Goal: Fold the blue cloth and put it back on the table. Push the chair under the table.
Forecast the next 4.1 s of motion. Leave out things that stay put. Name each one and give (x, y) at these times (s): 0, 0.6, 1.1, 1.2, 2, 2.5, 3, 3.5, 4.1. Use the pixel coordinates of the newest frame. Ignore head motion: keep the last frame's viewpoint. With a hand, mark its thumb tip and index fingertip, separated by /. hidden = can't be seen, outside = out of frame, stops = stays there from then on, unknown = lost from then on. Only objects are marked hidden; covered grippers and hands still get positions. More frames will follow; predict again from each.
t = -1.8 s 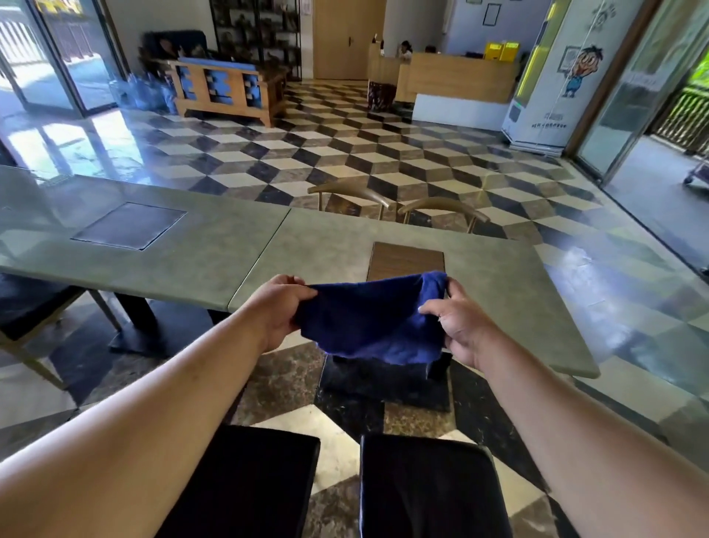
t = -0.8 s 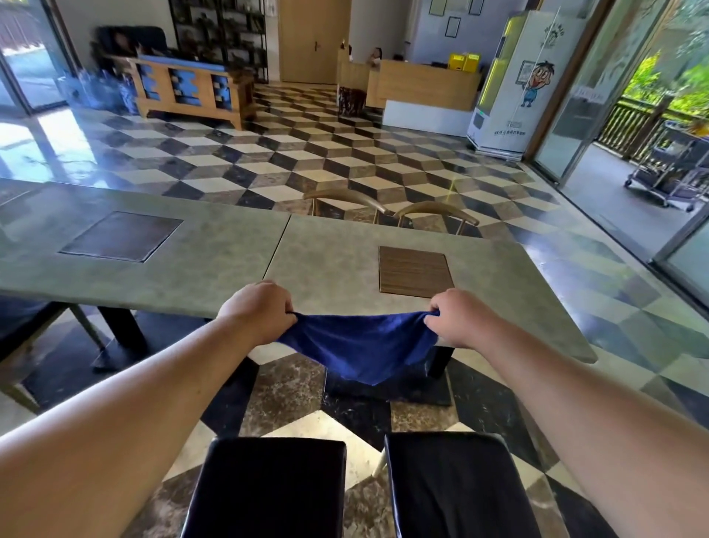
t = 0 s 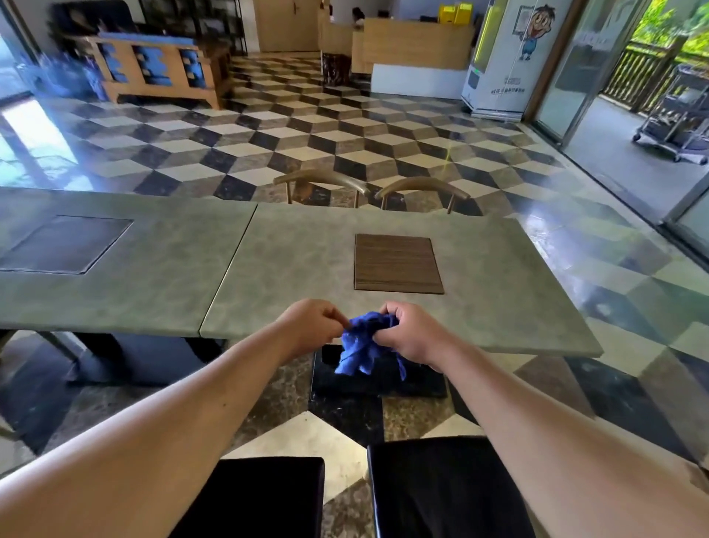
blue cloth: (361, 342) (389, 323) stops
wooden chair with black seat: (266, 501) (266, 501) (266, 501) (266, 501) (266, 501) (266, 501) (266, 501) (266, 501) (258, 536)
left hand: (335, 333)/(348, 328) (368, 314)/(371, 310) (379, 344)/(375, 331) (380, 345)/(377, 330) (313, 346)/(288, 293) (197, 444)/(169, 366) outside/(105, 532) outside outside
right hand: (376, 340)/(377, 332) (409, 318)/(410, 315) (389, 339)/(390, 334) (388, 337)/(390, 328) (311, 341)/(329, 298) (193, 438)/(227, 368) outside/(159, 535) outside outside

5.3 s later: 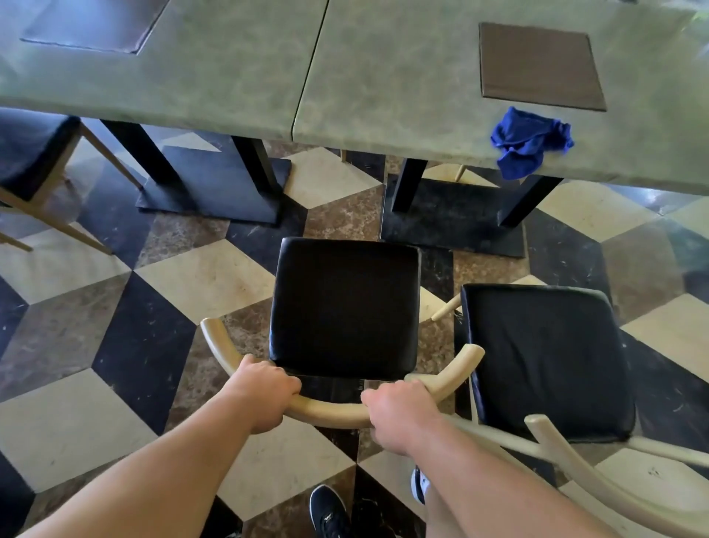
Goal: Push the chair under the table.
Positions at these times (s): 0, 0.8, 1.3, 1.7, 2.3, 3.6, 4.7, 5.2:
wooden chair with black seat: (347, 311) (364, 235) stops
wooden chair with black seat: (548, 361) (548, 361) (548, 361) (548, 361) (548, 361) (597, 338) (581, 248) (584, 242)
left hand: (279, 404)/(292, 397) (307, 271)/(318, 268) (314, 274)/(317, 261) (372, 315)/(366, 252) (625, 487)/(604, 394) (605, 432)/(612, 421) (595, 318)/(599, 306) (512, 271)/(525, 230)
right hand: (373, 422)/(374, 410) (386, 287)/(386, 279) (387, 290)/(387, 277) (412, 321)/(412, 250) (664, 505)/(661, 406) (676, 446)/(685, 439) (668, 325)/(671, 318) (615, 324)/(591, 288)

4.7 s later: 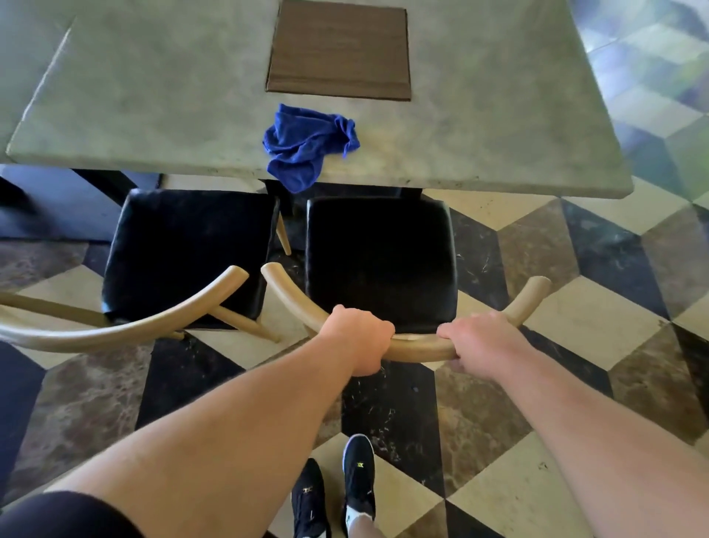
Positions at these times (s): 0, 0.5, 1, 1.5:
left hand: (375, 354)/(379, 340) (269, 311)/(285, 258) (195, 317)/(208, 290) (213, 314)/(212, 291)
right hand: (449, 357)/(449, 349) (368, 370)/(366, 321) (298, 318)/(303, 279) (290, 320)/(302, 281)

